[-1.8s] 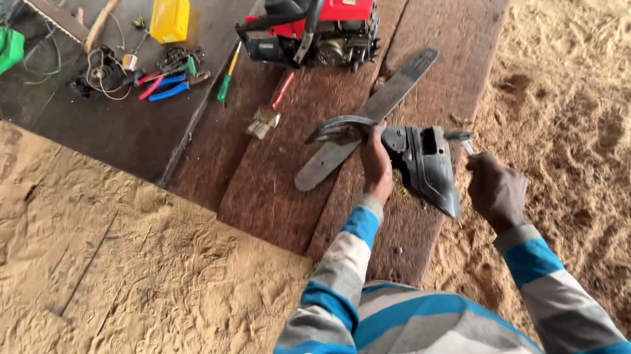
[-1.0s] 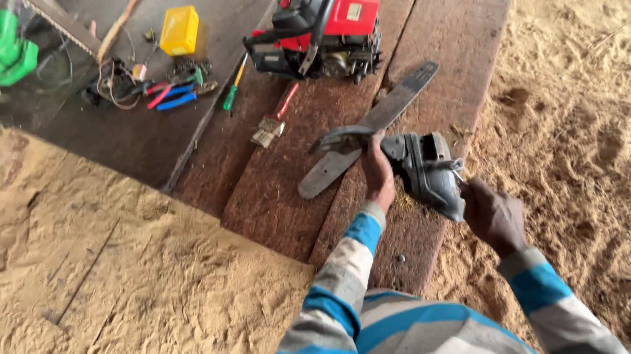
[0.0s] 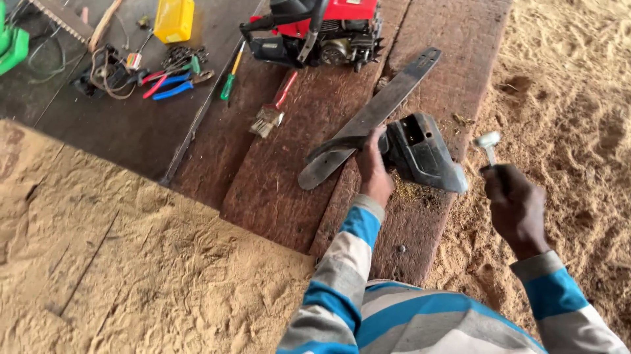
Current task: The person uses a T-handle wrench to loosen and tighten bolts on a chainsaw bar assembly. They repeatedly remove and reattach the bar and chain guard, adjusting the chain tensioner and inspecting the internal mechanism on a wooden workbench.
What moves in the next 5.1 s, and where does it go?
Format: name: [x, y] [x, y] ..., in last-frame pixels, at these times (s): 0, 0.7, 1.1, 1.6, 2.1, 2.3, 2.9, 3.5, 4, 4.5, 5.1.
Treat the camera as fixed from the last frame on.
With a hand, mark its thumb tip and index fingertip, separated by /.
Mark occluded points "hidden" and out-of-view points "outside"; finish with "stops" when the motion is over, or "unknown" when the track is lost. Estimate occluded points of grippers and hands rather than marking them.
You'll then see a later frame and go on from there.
metal T-handle wrench: [490, 154] [465, 162] [471, 160] [455, 156] [466, 155] [466, 151] [452, 154] [455, 155] [450, 158] [463, 156] [462, 153]
left hand: [381, 136]/[381, 132] [375, 125]/[387, 125] [375, 128]/[389, 127] [372, 132]/[388, 131] [371, 133]/[384, 131] [369, 131]/[386, 134] [366, 136]/[378, 138] [369, 136]/[377, 135] [367, 136]/[381, 136] stops
right hand: [491, 173]/[485, 175] [481, 172]/[476, 171] [474, 168]/[472, 169] [472, 164]/[468, 165] [472, 165]/[468, 170] [469, 163]/[465, 168] [467, 161]/[464, 168] [463, 168]/[461, 174] [465, 166]/[463, 175] [469, 167]/[462, 175] [469, 166]/[470, 178]

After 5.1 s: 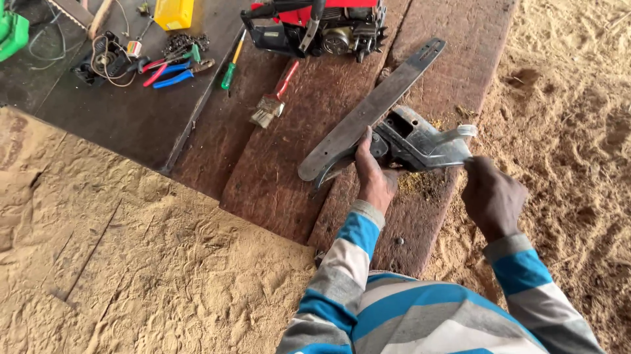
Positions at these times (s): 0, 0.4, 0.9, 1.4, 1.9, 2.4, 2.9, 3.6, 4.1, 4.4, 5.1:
black chainsaw side cover with hand guard: [397, 143] [397, 145] [396, 141] [375, 127] [327, 155] [339, 142] [358, 132] [399, 139] [391, 135] [369, 131] [403, 121]
metal T-handle wrench: [463, 147] [470, 147] [454, 146] [516, 144] [510, 149] [453, 164] [399, 209] [404, 180] [409, 179] [405, 178] [394, 175]
left hand: [365, 130]/[374, 128] [364, 129]/[374, 130] [361, 128]/[374, 124] [335, 126]/[354, 120] [303, 118]/[330, 130] [314, 81]/[348, 123] [336, 73]/[371, 128] [389, 82]/[408, 117] [374, 69]/[403, 107] [344, 58]/[378, 99] [394, 39]/[424, 86]
right hand: [470, 159]/[470, 172] [474, 158]/[472, 172] [465, 154]/[465, 165] [514, 157]/[496, 165] [509, 162]/[494, 170] [454, 181]/[451, 186] [403, 199]/[398, 199] [405, 190]/[414, 201] [414, 186]/[425, 204] [415, 186]/[400, 198] [399, 189]/[380, 190]

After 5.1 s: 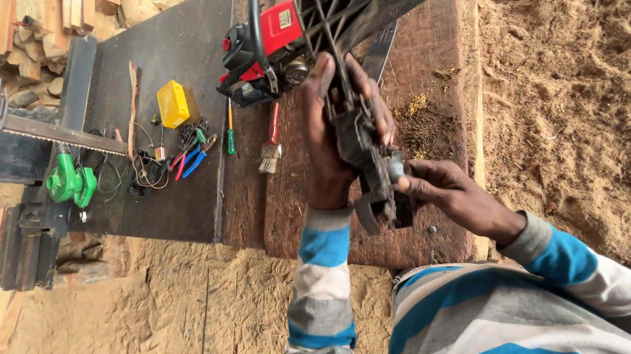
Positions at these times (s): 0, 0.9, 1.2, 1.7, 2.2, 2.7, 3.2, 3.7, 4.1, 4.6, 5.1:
black chainsaw side cover with hand guard: [361, 133] [362, 134] [362, 128] [372, 129] [371, 131] [357, 129] [357, 144] [354, 157] [360, 165] [351, 142] [389, 178]
metal T-handle wrench: [396, 171] hidden hidden hidden hidden hidden hidden hidden hidden hidden [418, 193]
left hand: [315, 71]/[364, 94] [332, 46]/[373, 86] [334, 41]/[378, 79] [336, 48]/[388, 79] [338, 49]/[386, 88] [311, 55]/[361, 80] [310, 65]/[357, 98] [297, 84]/[349, 109] [301, 112]/[352, 128] [298, 84]/[343, 92] [303, 104]/[318, 112]
right hand: [405, 183]/[391, 190] [411, 218]/[420, 231] [415, 214]/[427, 230] [416, 202]/[426, 224] [424, 200]/[439, 222] [426, 178]/[426, 202] [414, 182]/[410, 191] [423, 187]/[415, 188] [420, 186]/[412, 185] [450, 148]/[436, 145] [406, 169]/[394, 163]

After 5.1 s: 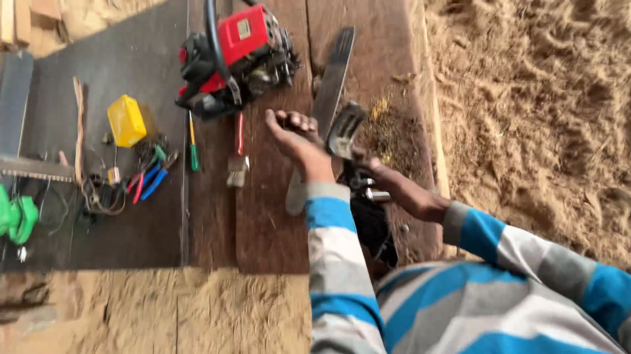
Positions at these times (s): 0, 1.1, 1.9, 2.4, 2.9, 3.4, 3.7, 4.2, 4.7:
black chainsaw side cover with hand guard: [359, 182] [311, 155] [314, 143] [311, 140] [314, 140] [305, 131] [314, 152] [335, 155] [349, 154]
metal T-handle wrench: [376, 196] [376, 196] [376, 196] [376, 196] [376, 196] [376, 196] [373, 191] [424, 135] [405, 174]
left hand: [268, 113]/[284, 121] [291, 144]/[291, 142] [269, 116]/[238, 108] [272, 102]/[281, 98] [281, 108]/[300, 120] [282, 113]/[272, 112] [300, 132]/[292, 142] [321, 133]/[321, 155] [332, 130]/[333, 144]
right hand: [374, 171]/[362, 167] [379, 151]/[386, 134] [385, 118]/[387, 111] [386, 124]/[381, 123] [383, 113]/[384, 115] [381, 178]/[380, 167] [379, 196]/[386, 191] [438, 166]/[437, 162] [421, 183]/[410, 174]

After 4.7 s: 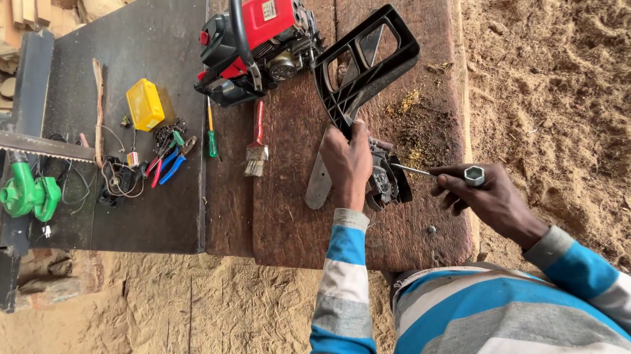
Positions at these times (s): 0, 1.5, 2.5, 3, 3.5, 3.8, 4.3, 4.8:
black chainsaw side cover with hand guard: [373, 148] [373, 155] [369, 168] [362, 174] [356, 172] [357, 169] [366, 165] [388, 160]
metal T-handle wrench: [439, 174] [442, 184] [447, 193] [446, 198] [438, 194] [444, 198] [439, 197] [434, 195]
left hand: [357, 122]/[357, 137] [360, 138]/[367, 148] [359, 153]/[371, 157] [350, 164]/[355, 161] [343, 166]/[346, 161] [344, 154]/[348, 151] [353, 153]/[360, 153] [380, 154]/[386, 152]
right hand: [449, 182]/[436, 171] [448, 187]/[436, 182] [457, 195]/[448, 194] [454, 204]/[447, 201] [446, 202]/[437, 198] [453, 203]/[443, 197] [445, 200]/[441, 199] [437, 203]/[434, 196]

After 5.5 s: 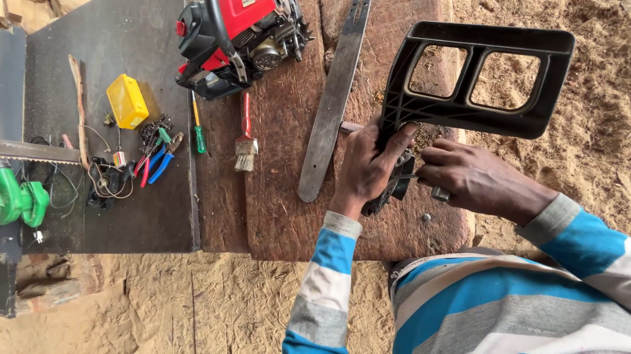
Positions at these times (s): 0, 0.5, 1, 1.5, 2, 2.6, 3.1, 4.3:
black chainsaw side cover with hand guard: [406, 133] [399, 136] [388, 131] [386, 132] [375, 146] [363, 156] [346, 133] [365, 147]
metal T-handle wrench: [420, 178] [418, 178] [428, 165] [427, 169] [411, 191] [422, 171] [444, 169] [431, 97]
left hand: [409, 130]/[409, 124] [400, 130]/[403, 129] [387, 124]/[393, 122] [379, 116]/[387, 119] [370, 130]/[377, 130] [353, 138]/[362, 139] [326, 109]/[343, 119] [325, 131]/[332, 138]
right hand: [431, 189]/[424, 177] [428, 187]/[420, 175] [438, 175]/[434, 165] [437, 185]/[434, 173] [422, 192]/[417, 187] [430, 175]/[435, 175] [456, 171]/[450, 169] [451, 130]/[425, 107]

